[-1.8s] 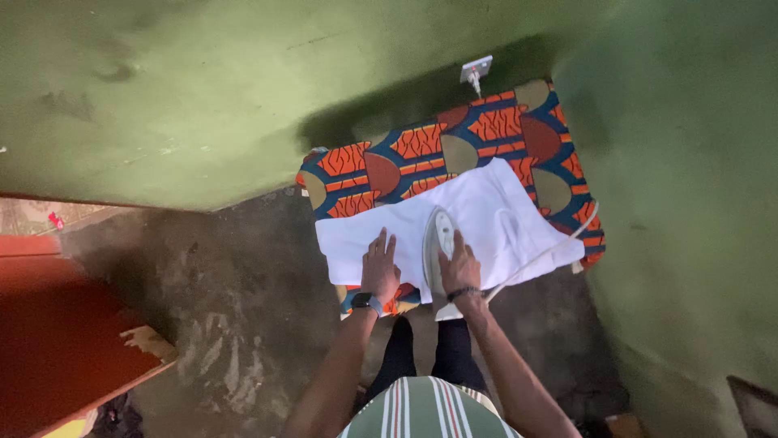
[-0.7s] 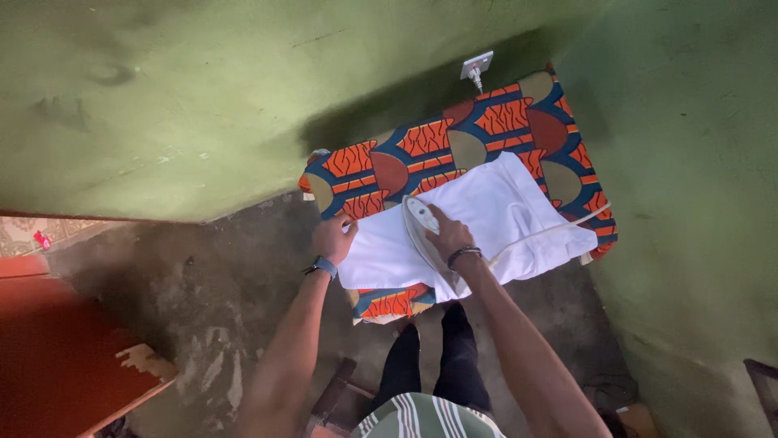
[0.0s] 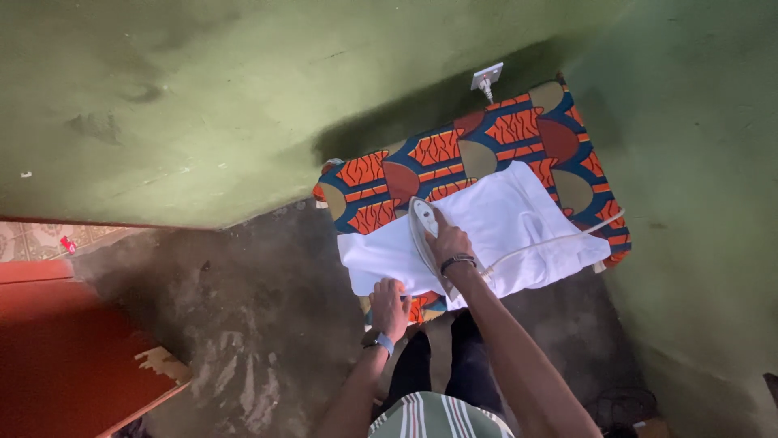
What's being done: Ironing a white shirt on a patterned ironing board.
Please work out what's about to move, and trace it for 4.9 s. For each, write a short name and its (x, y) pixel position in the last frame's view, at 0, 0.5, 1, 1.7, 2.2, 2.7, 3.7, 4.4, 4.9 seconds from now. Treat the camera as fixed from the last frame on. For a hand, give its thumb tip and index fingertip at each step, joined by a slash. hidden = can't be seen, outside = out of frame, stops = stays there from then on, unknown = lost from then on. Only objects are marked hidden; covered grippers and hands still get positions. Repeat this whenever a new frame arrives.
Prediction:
white and grey steam iron: (435, 242) (454, 266) (446, 251) (472, 227) (470, 244) (470, 241) (488, 232) (471, 263) (478, 279)
left hand: (410, 295)/(401, 290) (409, 293)/(402, 285) (408, 290)/(401, 283) (408, 291)/(399, 282) (408, 290)/(398, 280) (408, 290)/(398, 280) (411, 293)/(401, 284) (436, 300)/(433, 301) (443, 291)/(438, 294)
right hand: (425, 233)/(435, 207) (451, 259)/(464, 234) (439, 247)/(450, 220) (470, 216)/(491, 199) (469, 234)/(486, 215) (465, 227)/(482, 206) (484, 220)/(507, 206) (469, 252)/(487, 234) (474, 273)/(489, 249)

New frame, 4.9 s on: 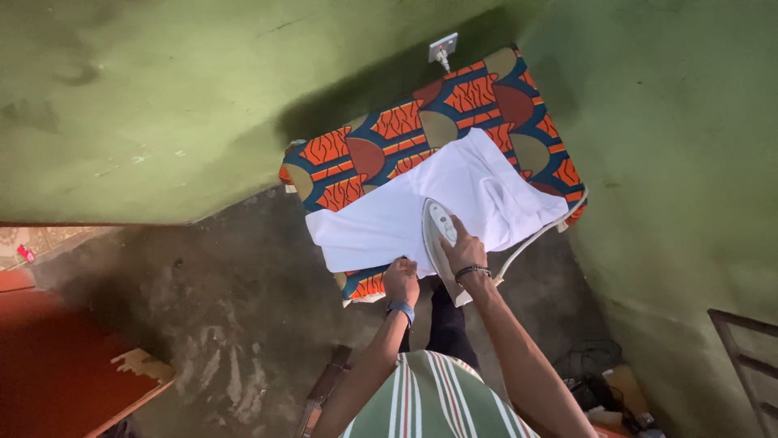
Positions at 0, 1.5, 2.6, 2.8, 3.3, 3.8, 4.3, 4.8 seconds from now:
white and grey steam iron: (446, 246) (451, 224) (440, 187) (445, 196) (444, 224) (436, 258) stops
left hand: (416, 262)/(411, 265) (415, 270)/(415, 272) (415, 267)/(415, 270) (415, 266)/(415, 269) (415, 267)/(414, 271) (411, 270)/(413, 274) (397, 267)/(404, 281) (398, 268)/(405, 281)
right hand: (441, 239)/(455, 216) (448, 212)/(466, 195) (432, 176)/(446, 153) (436, 186)/(450, 164) (439, 217)/(456, 196) (434, 253)/(452, 231) (436, 247)/(456, 229) (439, 244)/(458, 227)

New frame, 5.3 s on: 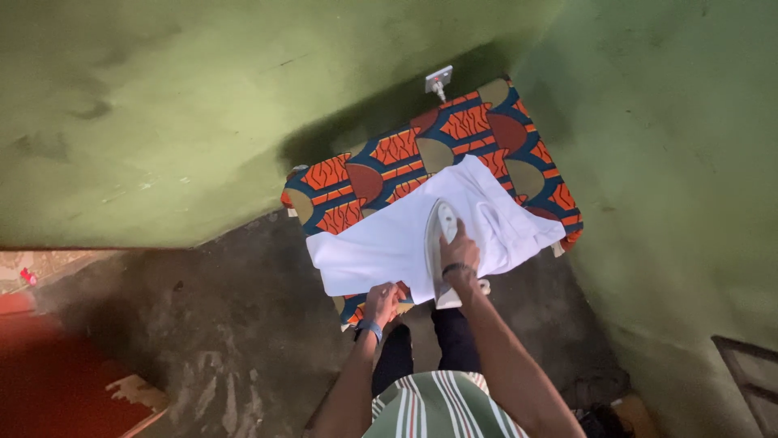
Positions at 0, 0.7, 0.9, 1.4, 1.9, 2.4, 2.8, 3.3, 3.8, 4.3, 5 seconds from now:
white and grey steam iron: (445, 249) (491, 274) (550, 271) (626, 100) (530, 89) (518, 114) stops
white long-sleeved shirt: (435, 235) (434, 236) (434, 236) (434, 236) (434, 236) (434, 236) (434, 236) (422, 256) (448, 316) (428, 359) (442, 371)
left hand: (395, 282)/(401, 297) (413, 258)/(407, 253) (454, 250)/(426, 227) (464, 251)/(427, 226) (465, 251)/(428, 227) (463, 253)/(428, 228) (461, 251)/(436, 227) (503, 255)/(501, 242) (477, 335)/(467, 317) (443, 396)/(448, 361) outside
right hand: (440, 236)/(460, 217) (479, 258)/(482, 233) (533, 263)/(540, 241) (627, 126)/(623, 91) (541, 104)/(550, 85) (536, 140)/(541, 118) (501, 218)/(515, 210) (506, 252)/(505, 243) (482, 323)/(489, 281) (463, 354)/(498, 314) (534, 344)/(525, 335)

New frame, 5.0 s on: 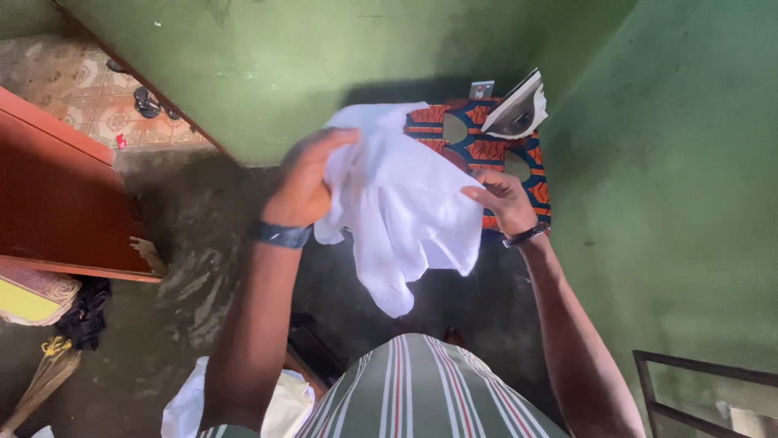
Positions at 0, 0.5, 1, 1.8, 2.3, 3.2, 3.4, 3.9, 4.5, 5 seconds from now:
white long-sleeved shirt: (399, 201) (401, 215) (419, 227) (367, 176) (362, 172) (401, 203) (409, 198) (409, 178) (426, 181) (425, 194)
left hand: (344, 136)/(355, 131) (320, 152)/(336, 140) (367, 218)/(369, 193) (250, 102)/(242, 109) (245, 108)/(234, 118) (253, 158)/(249, 161) (272, 148)/(268, 150) (325, 128)/(316, 124) (373, 170)/(361, 149) (383, 212)/(391, 182)
right hand: (467, 192)/(463, 189) (495, 181)/(491, 179) (508, 174)/(512, 169) (526, 198)/(547, 190) (542, 184)/(553, 185) (592, 211)/(592, 215) (575, 197)/(574, 204) (543, 173)/(552, 183) (553, 199)/(557, 205) (555, 212)/(564, 215)

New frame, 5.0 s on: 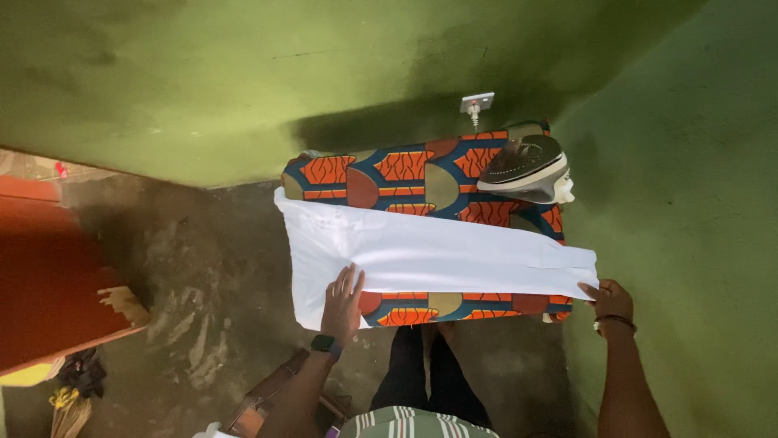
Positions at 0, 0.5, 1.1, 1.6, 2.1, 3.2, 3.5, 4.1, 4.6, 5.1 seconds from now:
white and grey steam iron: (528, 172) (528, 172) (528, 172) (528, 172) (528, 172) (528, 172) (526, 171) (415, 273) (378, 237) (389, 268)
white long-sleeved shirt: (411, 254) (405, 252) (406, 252) (408, 250) (403, 247) (403, 247) (403, 247) (403, 247) (395, 247) (389, 247)
left hand: (354, 304)/(360, 270) (365, 277)/(362, 248) (403, 248)/(401, 241) (396, 240)/(398, 240) (385, 312)/(386, 297) (364, 222)/(343, 192) (379, 238)/(360, 207) (359, 296)/(356, 275) (363, 270)/(358, 267) (354, 264)/(351, 265)
right hand: (577, 285)/(589, 285) (452, 282)/(451, 254) (420, 271)/(431, 240) (422, 272)/(432, 240) (416, 270)/(422, 238) (528, 218)/(582, 200) (536, 196)/(548, 171) (410, 265)/(428, 254) (368, 232)/(386, 220) (385, 264)/(407, 258)

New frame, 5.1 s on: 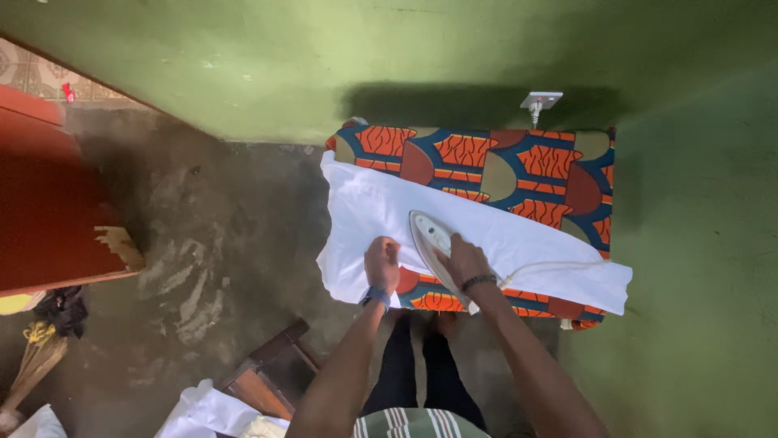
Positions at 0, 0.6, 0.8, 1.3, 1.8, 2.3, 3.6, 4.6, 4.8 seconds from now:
white and grey steam iron: (441, 254) (429, 209) (441, 222) (537, 263) (606, 411) (426, 238) (417, 221) (431, 251) (427, 253)
left hand: (399, 245)/(395, 246) (391, 262)/(383, 270) (393, 263)/(383, 269) (400, 271)/(386, 271) (397, 272)/(384, 270) (394, 274)/(384, 271) (394, 237)/(370, 206) (402, 262)/(371, 206) (398, 265)/(372, 205)
right hand: (434, 250)/(454, 248) (418, 201)/(436, 187) (432, 218)/(448, 202) (526, 246)/(544, 236) (593, 371)/(609, 385) (426, 228)/(440, 233) (411, 211)/(431, 209) (415, 239)/(435, 234) (413, 240)/(433, 234)

